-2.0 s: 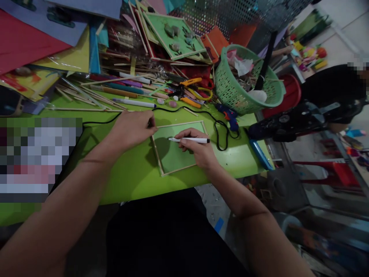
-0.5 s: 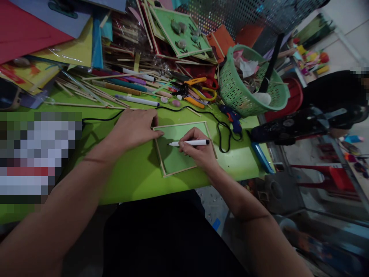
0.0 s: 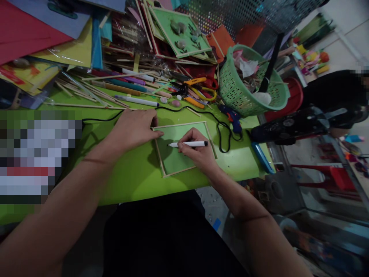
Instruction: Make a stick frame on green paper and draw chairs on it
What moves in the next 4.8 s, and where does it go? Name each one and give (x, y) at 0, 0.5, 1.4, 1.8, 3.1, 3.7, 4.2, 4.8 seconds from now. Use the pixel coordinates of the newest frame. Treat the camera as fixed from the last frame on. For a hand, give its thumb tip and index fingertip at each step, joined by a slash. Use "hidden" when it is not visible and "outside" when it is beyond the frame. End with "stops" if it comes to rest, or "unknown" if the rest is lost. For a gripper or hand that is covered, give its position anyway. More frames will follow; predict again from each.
white marker with black end: (188, 144) (192, 142) (189, 143) (192, 142) stops
left hand: (160, 132)/(154, 126) (161, 132)/(154, 126) (160, 132)/(154, 126) (161, 132)/(154, 125) (161, 132)/(154, 126) (172, 134)/(158, 122) stops
right hand: (176, 143)/(183, 144) (182, 142)/(187, 142) (178, 144)/(183, 144) (182, 141)/(188, 142) stops

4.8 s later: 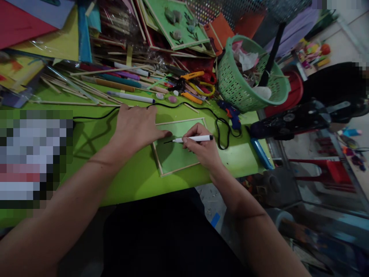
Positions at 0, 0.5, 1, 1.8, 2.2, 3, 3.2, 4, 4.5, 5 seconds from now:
white marker with black end: (193, 139) (193, 139) (194, 140) (195, 143) (195, 142) (184, 138) (183, 139) (183, 140) (185, 142) (186, 143)
left hand: (169, 133)/(154, 119) (169, 133)/(155, 118) (169, 132)/(153, 118) (170, 133)/(155, 120) (170, 131)/(153, 119) (159, 128)/(152, 123) stops
right hand: (181, 138)/(187, 139) (181, 138)/(186, 139) (183, 140)/(188, 140) (183, 143)/(190, 143) (184, 142)/(190, 143) (174, 138)/(181, 136) (173, 137)/(180, 137) (173, 138)/(181, 138) (176, 141)/(182, 141) (176, 142)/(183, 142)

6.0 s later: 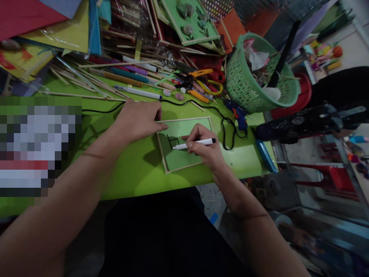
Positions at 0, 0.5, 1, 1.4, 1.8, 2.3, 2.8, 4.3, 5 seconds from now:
white marker with black end: (194, 144) (194, 144) (194, 144) (195, 145) (198, 140) (193, 140) (194, 143) (195, 133) (192, 135)
right hand: (186, 143)/(191, 143) (186, 143)/(190, 143) (186, 144)/(192, 144) (187, 145)/(192, 145) (190, 138)/(195, 138) (183, 137)/(189, 139) (184, 142)/(191, 142) (187, 130)/(192, 131) (183, 132)/(190, 134)

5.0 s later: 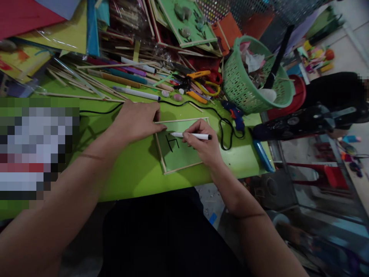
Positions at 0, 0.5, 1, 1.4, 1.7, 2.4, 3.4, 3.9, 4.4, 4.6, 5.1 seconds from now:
white marker with black end: (191, 135) (190, 135) (190, 136) (191, 136) (190, 136) (191, 137) (193, 141) (195, 143) stops
right hand: (182, 133)/(188, 135) (181, 133)/(188, 135) (180, 133)/(188, 135) (180, 133)/(188, 134) (181, 134)/(189, 135) (182, 135)/(189, 136) (184, 139)/(192, 140) (186, 141)/(193, 142) stops

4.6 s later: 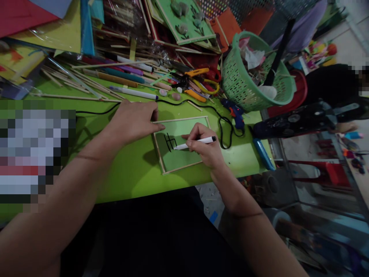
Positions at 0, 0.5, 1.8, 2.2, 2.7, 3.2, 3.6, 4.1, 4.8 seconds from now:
white marker with black end: (194, 143) (195, 142) (192, 136) (191, 136) (191, 136) (191, 137) (191, 137) (192, 136) (195, 134)
right hand: (185, 142)/(192, 143) (186, 140)/(192, 142) (182, 134)/(187, 135) (182, 134)/(187, 135) (183, 134)/(188, 136) (182, 135)/(187, 136) (183, 134)/(187, 135) (183, 134)/(188, 136) (188, 132)/(193, 134)

